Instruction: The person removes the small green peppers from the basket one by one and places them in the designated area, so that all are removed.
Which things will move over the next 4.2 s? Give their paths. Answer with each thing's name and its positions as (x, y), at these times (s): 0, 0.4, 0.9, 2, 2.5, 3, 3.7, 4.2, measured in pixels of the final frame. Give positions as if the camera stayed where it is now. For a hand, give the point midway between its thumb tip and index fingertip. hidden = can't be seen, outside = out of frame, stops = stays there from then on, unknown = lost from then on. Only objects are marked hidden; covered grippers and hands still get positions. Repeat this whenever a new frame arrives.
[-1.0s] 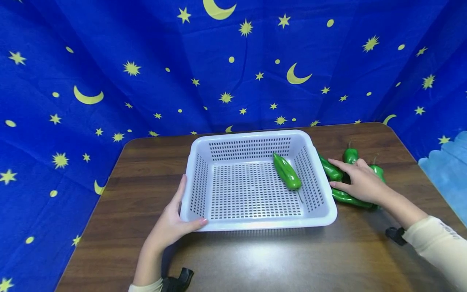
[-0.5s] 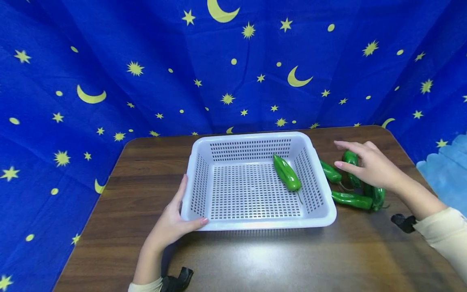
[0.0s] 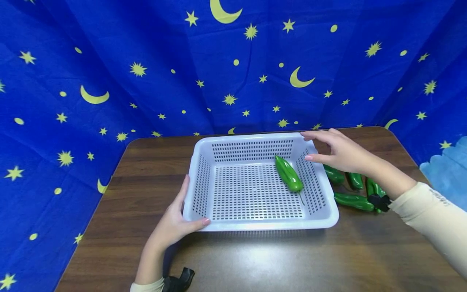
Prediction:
small green pepper: (289, 175) (289, 175) (288, 175) (282, 172) (295, 161) (343, 152) (344, 167) (349, 175)
right hand: (302, 147) (286, 164) (280, 175) (272, 173) (287, 160) (334, 149) (336, 163) (339, 172)

